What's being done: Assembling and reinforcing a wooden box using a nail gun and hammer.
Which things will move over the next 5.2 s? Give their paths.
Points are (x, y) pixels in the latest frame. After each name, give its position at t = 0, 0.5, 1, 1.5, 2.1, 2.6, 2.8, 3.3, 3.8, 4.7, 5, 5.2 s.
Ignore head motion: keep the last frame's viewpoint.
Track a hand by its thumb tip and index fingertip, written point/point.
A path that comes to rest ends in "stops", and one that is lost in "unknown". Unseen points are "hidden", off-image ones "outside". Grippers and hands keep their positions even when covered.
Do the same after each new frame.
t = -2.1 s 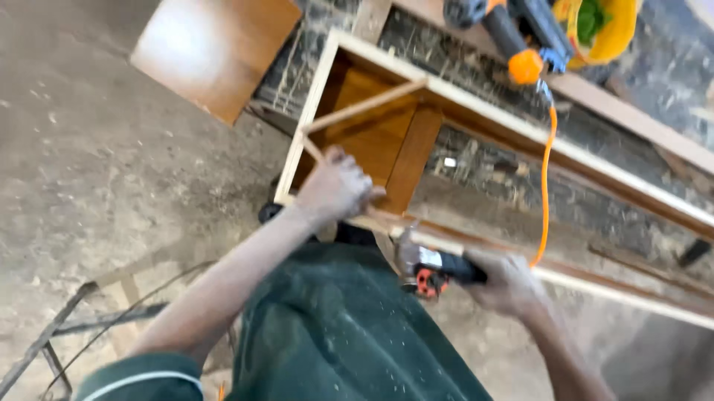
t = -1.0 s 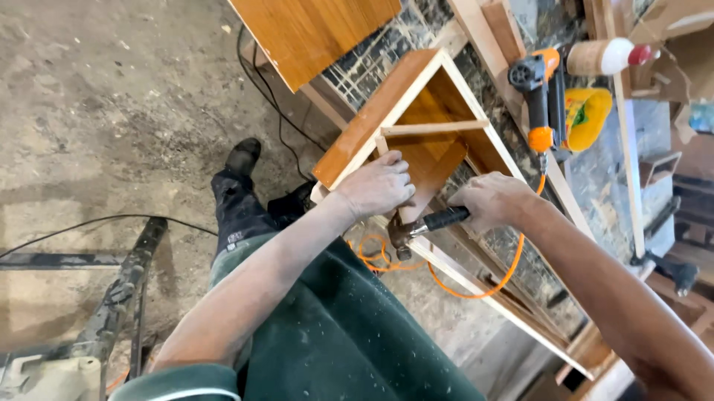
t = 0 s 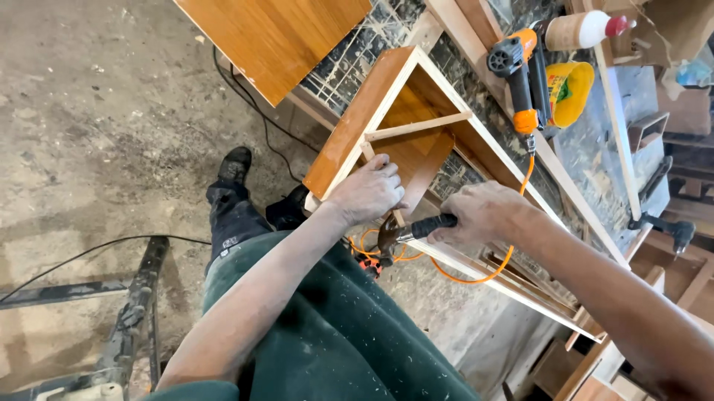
claw hammer with black handle: (417, 229) (417, 233) (436, 235) (445, 243) (427, 243) (417, 192) (405, 179) (398, 168) (398, 180) (490, 202) stops
thin wooden brace strip: (382, 180) (383, 181) (384, 186) (381, 188) (382, 187) (390, 186) (390, 186) (390, 186) (390, 186) (374, 216) (362, 244) (360, 245)
left hand: (406, 208)/(386, 200) (406, 208)/(391, 200) (406, 209)/(387, 202) (411, 218)/(391, 210) (409, 219)/(391, 212) (324, 174)/(323, 157) (325, 164)/(325, 152) (343, 142)/(333, 121) (340, 144)/(331, 122) (349, 188)/(337, 183) (323, 244)/(312, 247) (323, 256)/(307, 260)
right hand: (433, 244)/(458, 227) (431, 245)/(454, 230) (435, 251)/(465, 233) (428, 251)/(461, 244) (423, 254)/(451, 245) (419, 204)/(416, 185) (407, 191)/(429, 184) (401, 187)/(428, 181) (397, 213)/(427, 208) (467, 215)/(476, 219) (460, 206)/(466, 209) (455, 203)/(462, 201)

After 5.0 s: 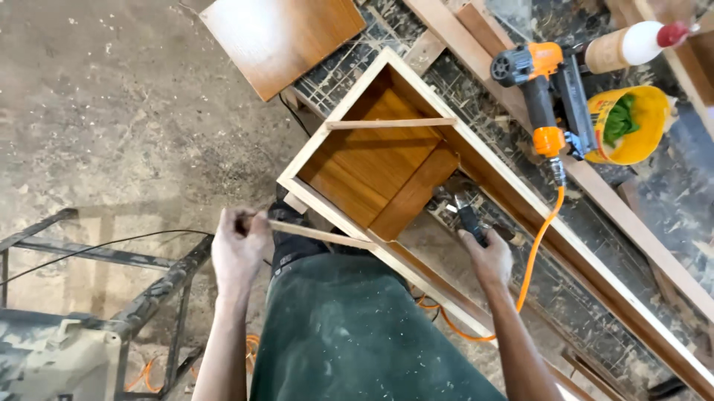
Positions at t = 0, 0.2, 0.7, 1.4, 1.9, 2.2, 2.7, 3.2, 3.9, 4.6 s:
claw hammer with black handle: (467, 217) (473, 220) (487, 231) (454, 250) stops
orange and grey pneumatic nail gun: (541, 95) (541, 95) (541, 95) (574, 77) (441, 192) (365, 190) (359, 185) (346, 187) (405, 201) (379, 209)
left hand: (262, 216)/(255, 218) (263, 231)/(250, 232) (389, 204)/(374, 174) (378, 259)/(368, 230) (288, 187)/(277, 178) (284, 185)/(275, 171) (283, 187)/(276, 172) (285, 182)/(276, 168) (287, 182)/(278, 165) (285, 182)/(272, 166)
right hand: (462, 233)/(475, 241) (463, 231)/(477, 234) (471, 224)/(488, 213) (557, 101)/(596, 64) (441, 238)/(439, 227) (369, 227)/(367, 213) (359, 224)/(360, 213) (350, 218)/(343, 199) (408, 241)/(405, 221) (396, 244)/(391, 225)

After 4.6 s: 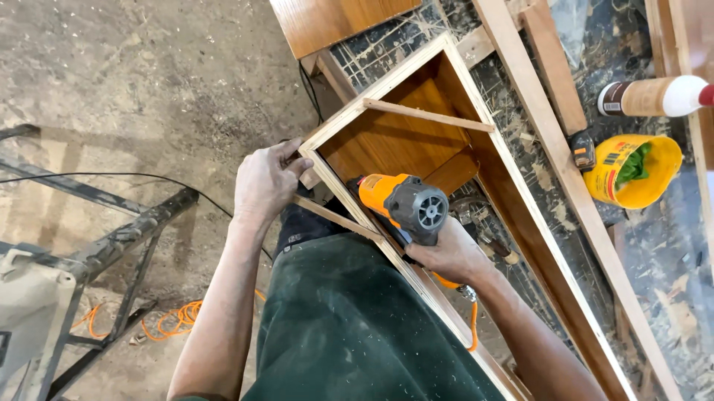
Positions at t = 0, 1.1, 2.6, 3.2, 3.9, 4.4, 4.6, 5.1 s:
orange and grey pneumatic nail gun: (399, 209) (377, 202) (461, 232) (460, 214) (585, 235) (426, 172) (410, 159) (400, 159)
thin wooden brace strip: (335, 218) (335, 218) (335, 218) (335, 218) (325, 214) (324, 206) stops
left hand: (310, 161)/(297, 141) (307, 163)/(301, 140) (308, 163)/(298, 143) (306, 165)/(300, 146) (279, 184)/(287, 178) (285, 178)/(288, 166) (282, 178)/(284, 164) (285, 170)/(285, 157)
right hand: (411, 249)/(407, 228) (388, 241)/(382, 214) (453, 268)/(457, 253) (450, 249)/(455, 244) (551, 266)/(560, 261) (417, 214)/(422, 215) (400, 197)/(409, 197) (392, 199)/(388, 182)

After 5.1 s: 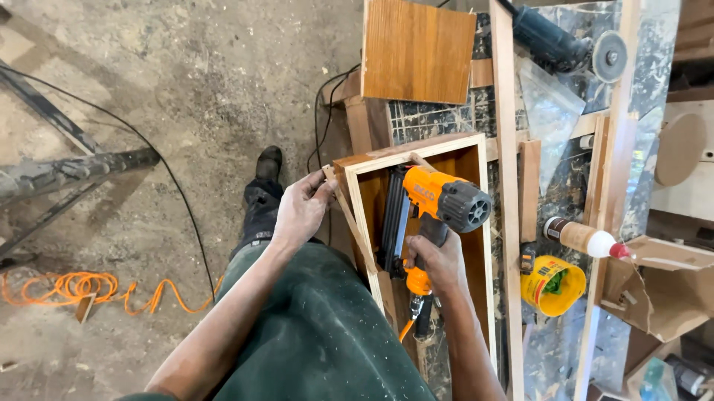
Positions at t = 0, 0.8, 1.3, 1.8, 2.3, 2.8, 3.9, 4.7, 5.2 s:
claw hammer with black handle: (425, 312) (425, 312) (425, 312) (425, 312) (425, 312) (425, 312) (430, 294) (438, 221) (420, 223)
orange and grey pneumatic nail gun: (430, 209) (429, 207) (428, 212) (561, 312) (548, 275) (517, 266) (509, 262) stops
thin wooden brace strip: (350, 221) (357, 215) (361, 219) (385, 223) (401, 224) (405, 226) (395, 212) (398, 182) (399, 175)
left hand: (332, 179)/(332, 168) (344, 178)/(342, 164) (353, 178)/(343, 164) (394, 184)/(376, 156) (411, 187)/(399, 152) (415, 190)/(406, 155) (411, 179)/(411, 187) (409, 174)/(404, 185) (410, 171)/(402, 182)
right hand: (412, 239)/(411, 224) (409, 238)/(405, 213) (408, 241)/(407, 226) (533, 332)/(535, 327) (532, 290)/(548, 282) (493, 265)/(529, 257) (421, 301)/(439, 290) (423, 229)/(426, 224) (419, 230)/(422, 223)

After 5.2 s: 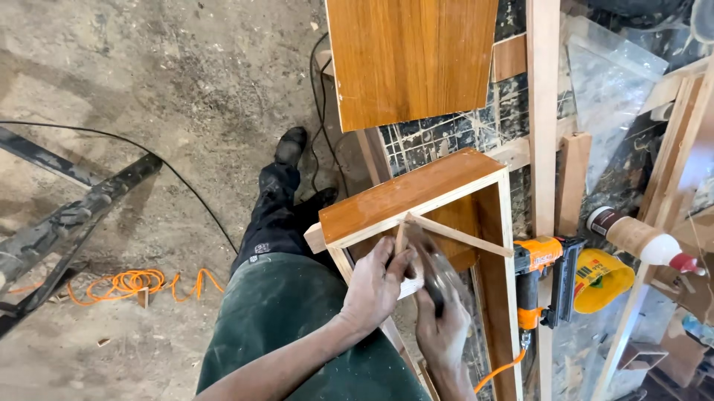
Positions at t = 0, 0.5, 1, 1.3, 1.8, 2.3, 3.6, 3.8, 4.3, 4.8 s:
claw hammer with black handle: (430, 278) (429, 277) (454, 304) (445, 284) (424, 263) (456, 324) stops
orange and grey pneumatic nail gun: (540, 276) (540, 276) (540, 276) (540, 276) (540, 276) (540, 276) (602, 338) outside outside outside
thin wooden brace strip: (394, 267) (390, 264) (390, 262) (391, 262) (382, 252) (360, 226) (362, 241) (371, 240) (371, 240) hidden
left hand: (409, 251)/(401, 258) (407, 249)/(404, 255) (410, 247)/(407, 263) (407, 250)/(406, 261) (404, 245)/(407, 253) (407, 250)/(408, 239) (453, 274)/(483, 251) outside outside outside
right hand: (428, 289)/(432, 277) (420, 289)/(430, 275) (429, 305)/(437, 293) (423, 290)/(429, 282) (413, 281)/(423, 272) (451, 336)/(459, 333) (579, 363)/(623, 355) outside outside outside

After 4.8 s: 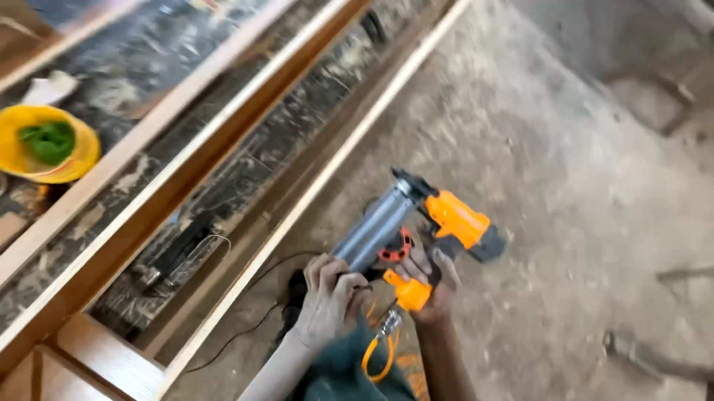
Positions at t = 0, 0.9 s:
orange and grey pneumatic nail gun: (430, 232) (409, 181)
left hand: (366, 305)/(369, 288) (208, 204)/(210, 171)
right hand: (441, 253)/(433, 259) (423, 209)/(412, 196)

